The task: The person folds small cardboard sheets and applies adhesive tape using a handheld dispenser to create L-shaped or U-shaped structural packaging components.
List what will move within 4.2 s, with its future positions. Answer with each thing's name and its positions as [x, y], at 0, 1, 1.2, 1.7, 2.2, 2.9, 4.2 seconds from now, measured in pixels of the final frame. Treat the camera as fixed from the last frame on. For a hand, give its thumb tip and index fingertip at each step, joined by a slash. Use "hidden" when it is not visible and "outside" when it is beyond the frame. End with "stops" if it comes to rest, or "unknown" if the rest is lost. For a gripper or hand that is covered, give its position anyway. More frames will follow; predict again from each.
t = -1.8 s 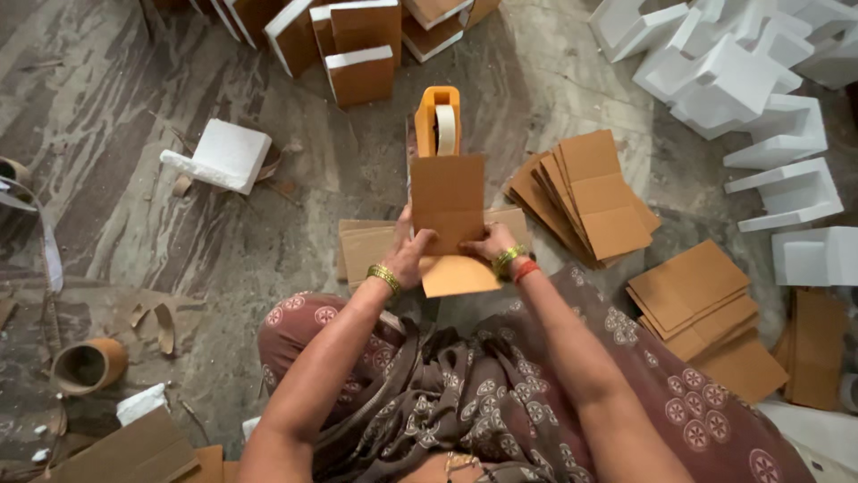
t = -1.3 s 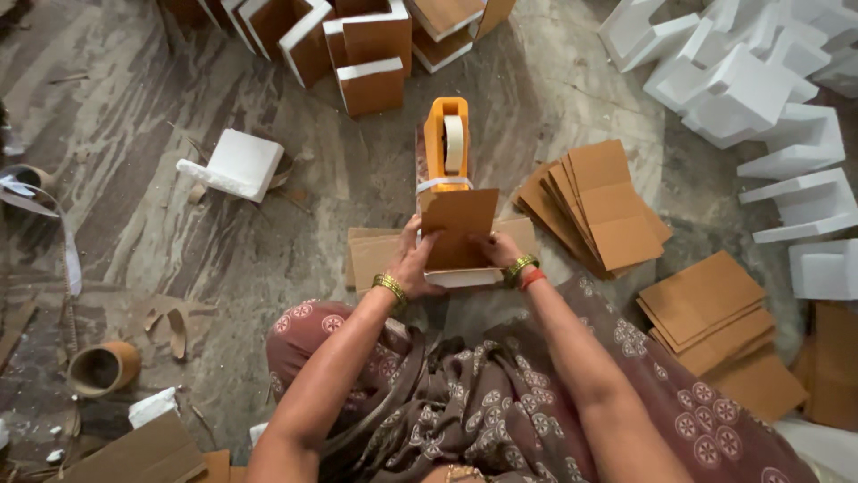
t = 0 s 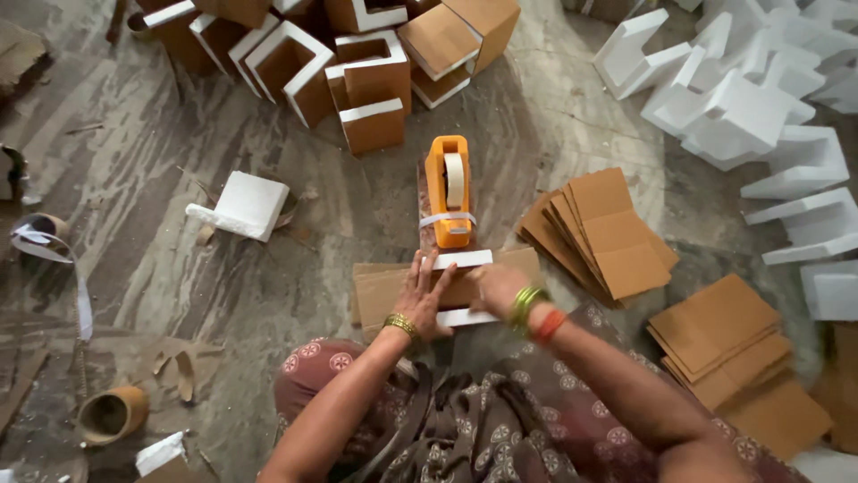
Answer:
white U-shaped foam piece: [459, 287] [450, 290] [446, 291] [443, 290] [446, 288] [441, 292] [446, 298]
left hand: [449, 333]/[454, 261] [430, 273]/[426, 252] [438, 279]/[427, 255] [435, 270]/[421, 249] [435, 268]/[441, 240] [437, 270]/[444, 251] [449, 285]/[445, 262]
right hand: [475, 308]/[475, 281] [466, 320]/[455, 310] [459, 315]/[451, 301] [446, 329]/[440, 304] [451, 317]/[443, 303] [484, 218]/[489, 219] [458, 285]/[463, 276]

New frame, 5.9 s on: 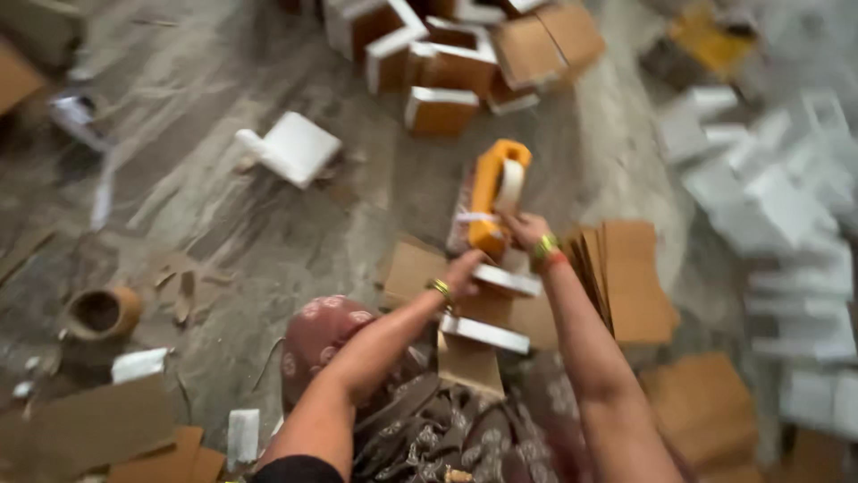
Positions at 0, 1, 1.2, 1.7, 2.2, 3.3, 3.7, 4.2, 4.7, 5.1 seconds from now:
white U-shaped foam piece: [492, 307] [501, 305] [497, 301] [496, 303] [495, 315] [500, 279] [485, 296] [482, 291] stops
creased brown cardboard sheet: [489, 307] [492, 307] [491, 299] [492, 302] [493, 313] [499, 283] [482, 296] [482, 292] stops
long tan cardboard strip: [473, 352] [484, 346] [482, 344] [482, 345] [483, 356] [496, 292] [484, 306] [480, 298] stops
left hand: [483, 285]/[491, 264] [496, 287]/[502, 265] [478, 273]/[490, 259] [466, 277]/[482, 262] [464, 276]/[474, 260] [490, 293]/[474, 243] [471, 277]/[493, 253] [473, 267]/[493, 253] [481, 261]/[497, 248] [479, 264]/[497, 249]
right hand: [504, 214]/[506, 227] [492, 300]/[492, 290] [499, 300]/[499, 296] [498, 236]/[498, 247] [473, 271]/[489, 261] [509, 289]/[536, 300] [522, 286]/[531, 249] [541, 218]/[541, 221] [522, 272]/[520, 271] [500, 291]/[498, 290]

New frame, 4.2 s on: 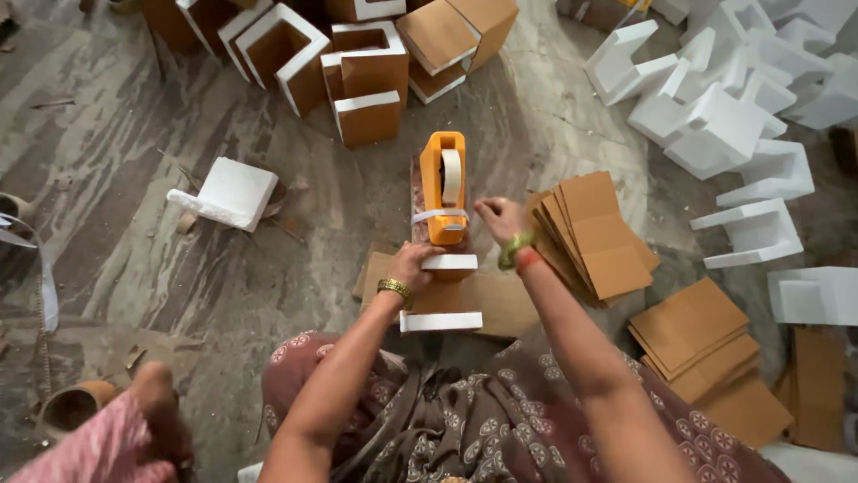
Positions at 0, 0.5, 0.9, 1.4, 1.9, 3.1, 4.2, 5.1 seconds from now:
white U-shaped foam piece: [441, 293] [444, 288] [445, 289] [443, 290] [447, 293] [453, 297] [469, 299] [469, 301]
creased brown cardboard sheet: [441, 294] [444, 291] [441, 291] [442, 292] [446, 293] [452, 298] [461, 302] [465, 301]
long tan cardboard strip: [441, 301] [444, 298] [445, 298] [443, 300] [447, 301] [454, 306] [469, 308] [469, 310]
left hand: [426, 272]/[441, 253] [430, 265]/[443, 248] [430, 268]/[443, 248] [425, 272]/[441, 250] [426, 274]/[444, 251] [437, 273]/[437, 256] [445, 282]/[456, 259] [435, 283]/[444, 260]
right hand: [479, 204]/[480, 206] [474, 263]/[473, 262] [460, 286]/[460, 285] [461, 268]/[471, 258] [459, 231]/[458, 237] [471, 237]/[483, 233] [456, 293]/[457, 290] [450, 234]/[454, 242]

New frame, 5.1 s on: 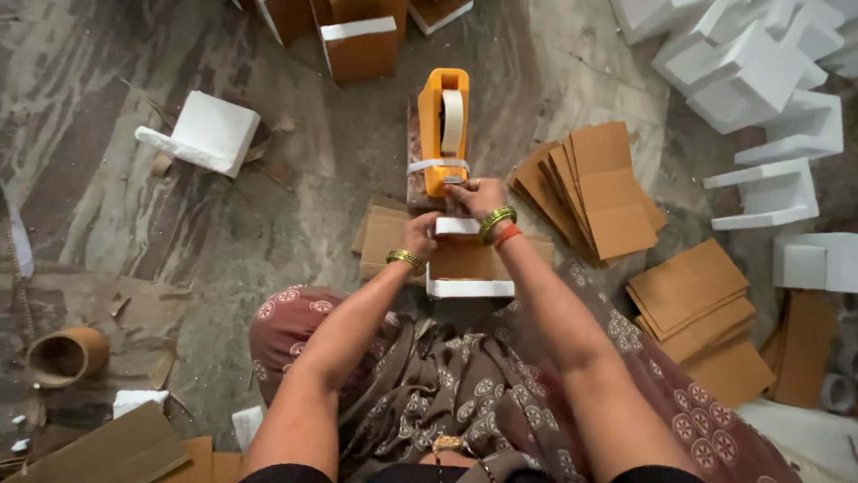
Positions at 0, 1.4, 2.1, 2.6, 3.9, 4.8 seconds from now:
white U-shaped foam piece: [468, 259] [471, 242] [460, 237] [460, 235] [464, 244] [467, 259]
creased brown cardboard sheet: [464, 259] [473, 233] [460, 245] [461, 241] [463, 251] [466, 264]
long tan cardboard strip: [468, 268] [460, 269] [460, 245] [459, 245] [463, 253] [469, 264]
left hand: [433, 240]/[443, 217] [442, 238]/[437, 236] [441, 220]/[441, 200] [441, 219]/[445, 202] [442, 229]/[447, 212] [444, 232]/[448, 222]
right hand: [450, 189]/[454, 197] [498, 240]/[518, 214] [454, 156]/[458, 164] [464, 243]/[467, 236] [473, 181]/[478, 179] [461, 181]/[467, 187]

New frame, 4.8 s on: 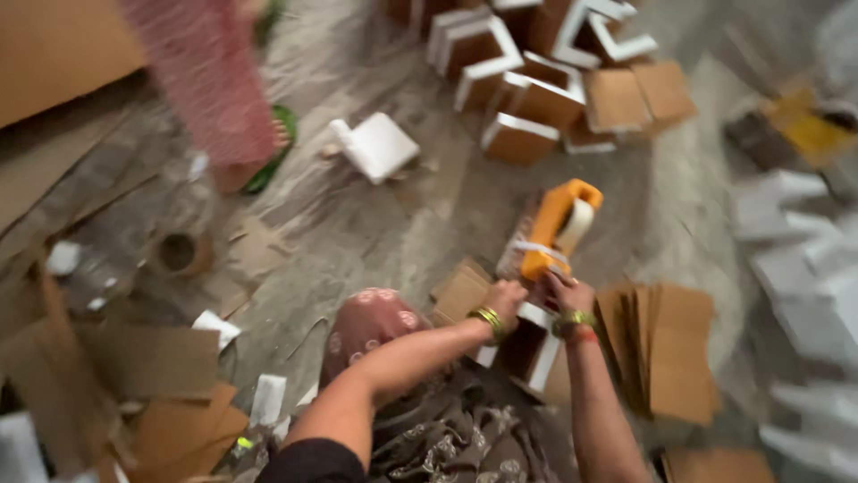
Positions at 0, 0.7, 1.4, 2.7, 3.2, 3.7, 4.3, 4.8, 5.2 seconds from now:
white U-shaped foam piece: [523, 345] [513, 347] [632, 312] hidden hidden hidden hidden hidden hidden
creased brown cardboard sheet: [520, 349] [509, 351] [613, 329] hidden hidden hidden hidden hidden hidden
long tan cardboard strip: [523, 350] [514, 352] [621, 325] hidden hidden hidden hidden hidden hidden
white U-shaped foam piece: [818, 423] [818, 423] [818, 423] outside [626, 365] [576, 353] [542, 341] [519, 318] [519, 320]
stack of long tan cardboard strips: [507, 329] [507, 329] [511, 383] [483, 347] [514, 336] [513, 330] [519, 328] [495, 314] [490, 317]
left hand: [513, 310]/[521, 304] [504, 306]/[512, 296] [485, 307]/[483, 292] [445, 284]/[441, 267] [474, 283]/[471, 260] [486, 307]/[474, 275] [485, 280]/[483, 277] [511, 309]/[490, 270] [508, 309]/[489, 269]
right hand: [548, 275]/[550, 283] [534, 309]/[542, 306] [662, 356]/[678, 338] [819, 457]/outside [661, 368]/[686, 356] [597, 357]/[631, 351] [562, 348]/[600, 337] [588, 330]/[578, 336] [573, 360]/[588, 366]

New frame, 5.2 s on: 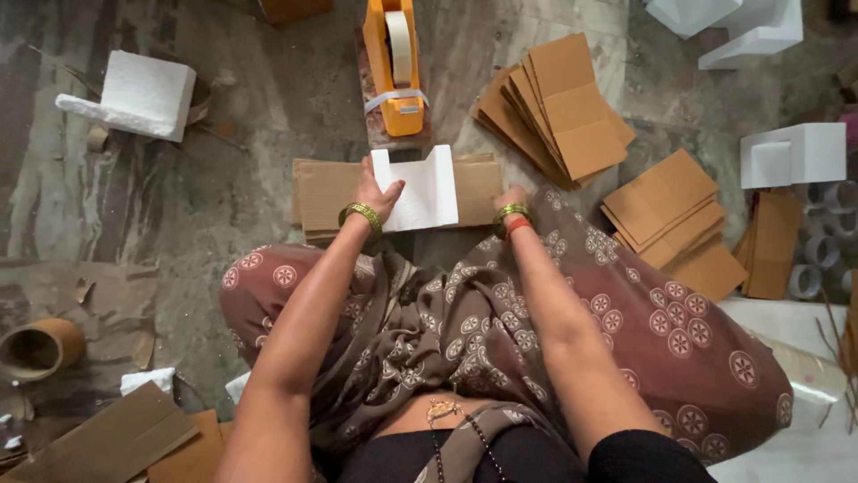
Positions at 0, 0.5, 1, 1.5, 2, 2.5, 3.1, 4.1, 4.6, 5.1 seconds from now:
creased brown cardboard sheet: [576, 106] [576, 106] [576, 106] [576, 106] [575, 99] [533, 89] [439, 153] [431, 164] [427, 179] [428, 184]
left hand: [401, 183]/[360, 154] [401, 181]/[362, 151] [401, 207]/[384, 186] [402, 235]/[413, 156] [405, 227]/[409, 144] [406, 227]/[410, 144] [413, 221]/[393, 133] [404, 222]/[406, 154] stops
right hand: [490, 188]/[505, 184] [488, 184]/[496, 182] [450, 186]/[448, 147] [435, 165]/[404, 148] [543, 129]/[590, 77] [514, 121]/[539, 102] [447, 178]/[475, 151] [447, 183]/[446, 183] [451, 156]/[432, 169] [440, 180]/[449, 176]

